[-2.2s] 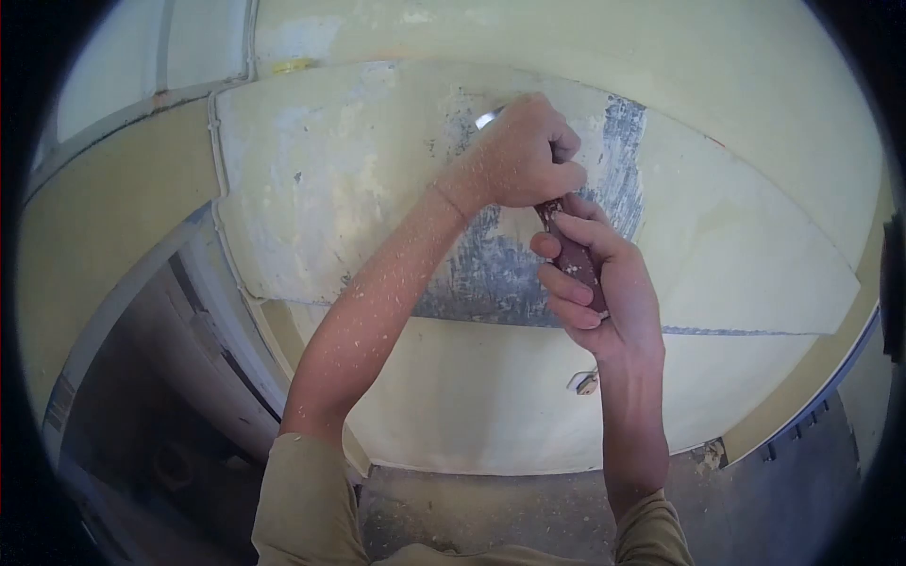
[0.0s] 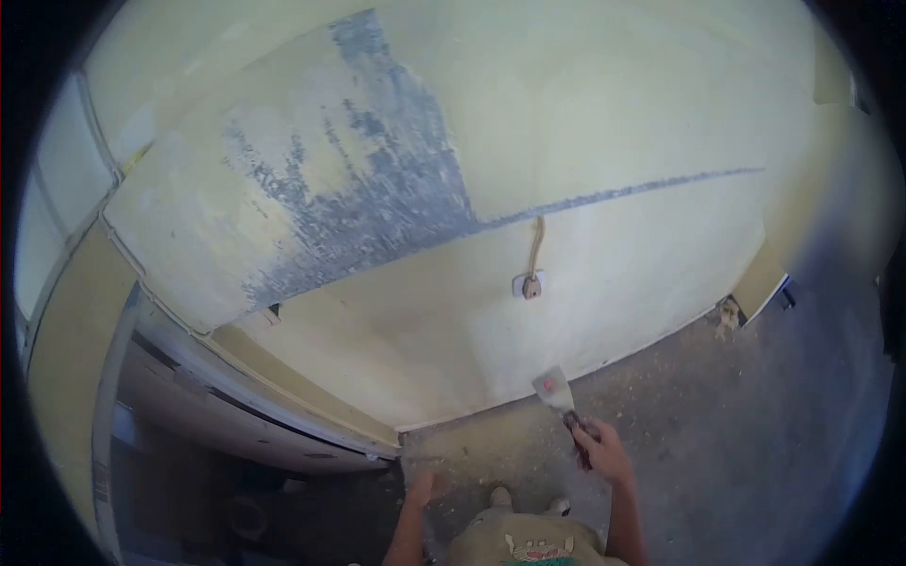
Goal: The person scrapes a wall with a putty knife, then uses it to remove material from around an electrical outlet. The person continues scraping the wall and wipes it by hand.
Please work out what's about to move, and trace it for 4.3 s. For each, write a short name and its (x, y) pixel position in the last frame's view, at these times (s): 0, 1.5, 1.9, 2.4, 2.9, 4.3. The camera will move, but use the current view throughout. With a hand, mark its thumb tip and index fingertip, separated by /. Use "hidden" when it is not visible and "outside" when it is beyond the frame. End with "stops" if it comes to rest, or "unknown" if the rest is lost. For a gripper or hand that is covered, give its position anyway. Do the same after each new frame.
putty knife with dark red handle: (569, 416) (486, 283) (485, 291) (487, 281) (487, 274) (483, 268)
left hand: (436, 473)/(443, 477) (472, 241)/(483, 267) (471, 242)/(481, 265) (474, 233)/(484, 262) (473, 228)/(481, 258) (471, 219)/(480, 249)
right hand: (578, 432)/(575, 436) (494, 313)/(491, 304) (491, 319)/(489, 308) (490, 313)/(489, 303) (493, 306)/(491, 295) (489, 302)/(486, 294)

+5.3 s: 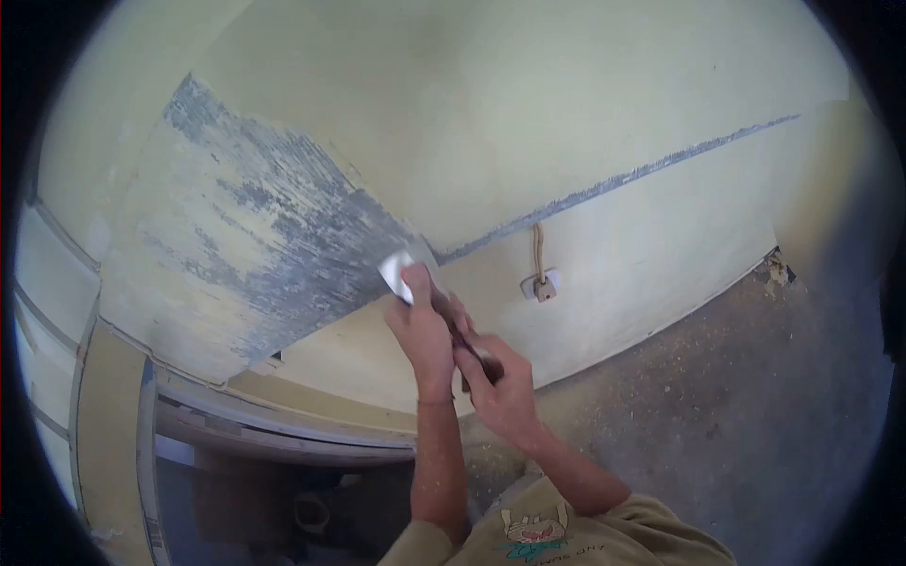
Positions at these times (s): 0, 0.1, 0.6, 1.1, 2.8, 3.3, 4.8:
putty knife with dark red handle: (449, 320) (449, 322) (440, 312) (435, 307) (609, 440) (452, 335) (426, 314)
left hand: (407, 256)/(434, 296) (410, 258)/(436, 297) (406, 256)/(429, 295) (404, 249)/(429, 279) (478, 484)/(475, 484) (488, 320)/(458, 325) (446, 300)/(434, 295)
right hand: (459, 350)/(460, 333) (460, 352)/(461, 337) (455, 349)/(453, 333) (453, 343)/(450, 328) (620, 457)/(630, 457) (466, 378)/(469, 345) (444, 339)/(443, 340)

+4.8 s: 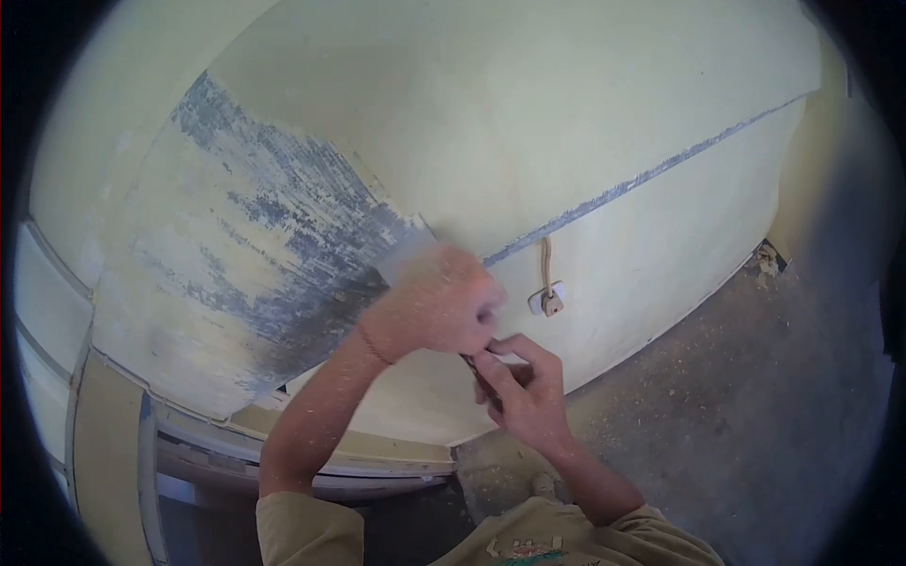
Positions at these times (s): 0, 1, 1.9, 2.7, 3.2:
putty knife with dark red handle: (456, 330) (476, 334) (461, 312) (462, 319) (435, 298)
left hand: (474, 314)/(461, 310) (491, 326)/(479, 322) (471, 302)/(456, 298) (473, 299)/(457, 298) (456, 282)/(438, 282)
right hand: (478, 353)/(475, 355) (498, 364)/(493, 367) (475, 340)/(472, 342) (477, 342)/(473, 345) (464, 327)/(463, 334)

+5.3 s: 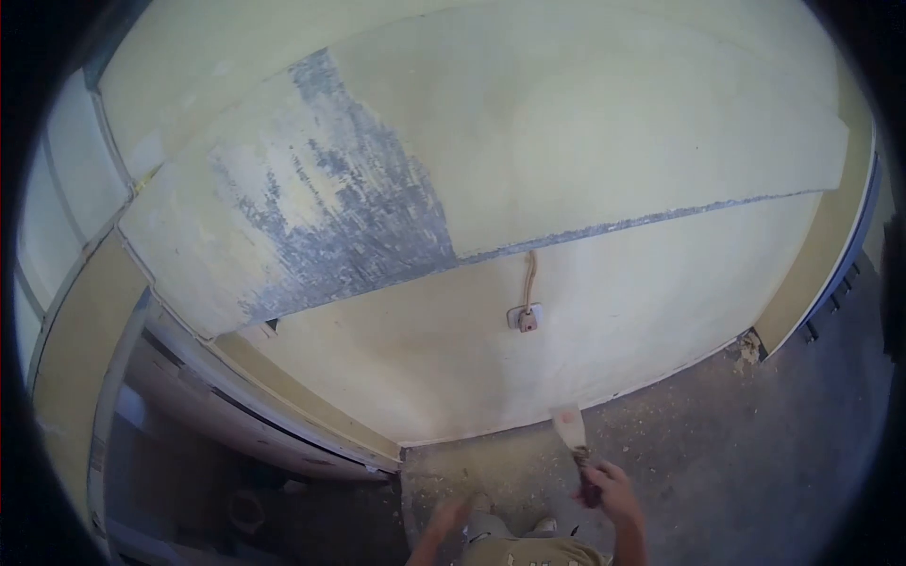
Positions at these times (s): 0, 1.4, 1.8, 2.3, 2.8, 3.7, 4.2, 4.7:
putty knife with dark red handle: (580, 453) (411, 308) (433, 284) (435, 293) (426, 284) (427, 287) (412, 258) (410, 261)
left hand: (462, 515)/(465, 512) (418, 324)/(424, 302) (451, 330)/(437, 312) (436, 315)/(460, 327) (428, 308)/(449, 328) (431, 313)/(451, 329) (413, 287)/(439, 305) (410, 289)/(434, 306)
right hand: (586, 472)/(586, 475) (427, 327)/(393, 307) (434, 282)/(427, 271) (435, 290)/(432, 279) (433, 284)/(425, 274) (429, 286)/(423, 275) (417, 262)/(413, 250) (414, 262)/(406, 252)

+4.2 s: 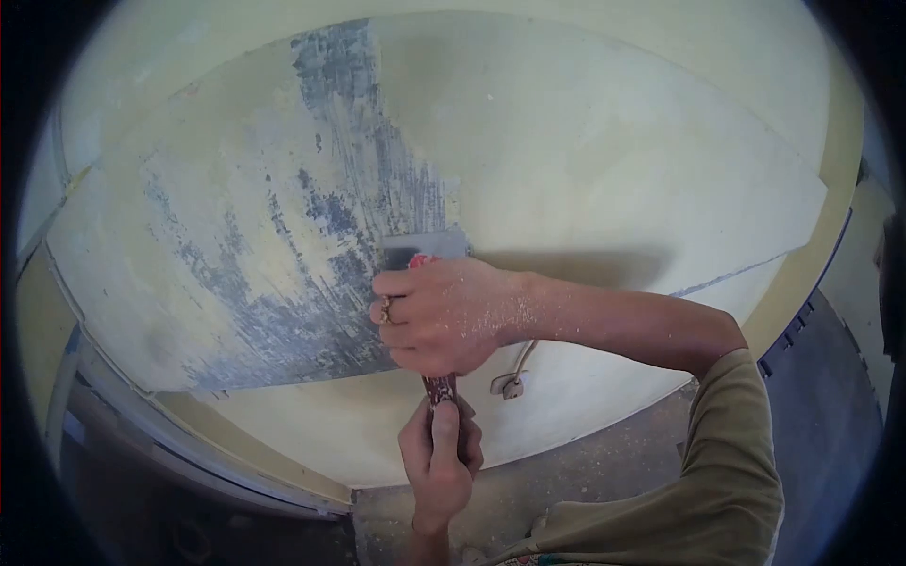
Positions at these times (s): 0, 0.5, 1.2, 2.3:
putty knife with dark red handle: (436, 361) (435, 367) (425, 376) (427, 333)
left hand: (444, 405)/(470, 421) (442, 409)/(467, 424) (433, 414)/(458, 432) (433, 383)/(463, 405)
right hand: (440, 364)/(435, 349) (437, 366)/(428, 353) (432, 378)/(419, 359) (437, 344)/(419, 322)

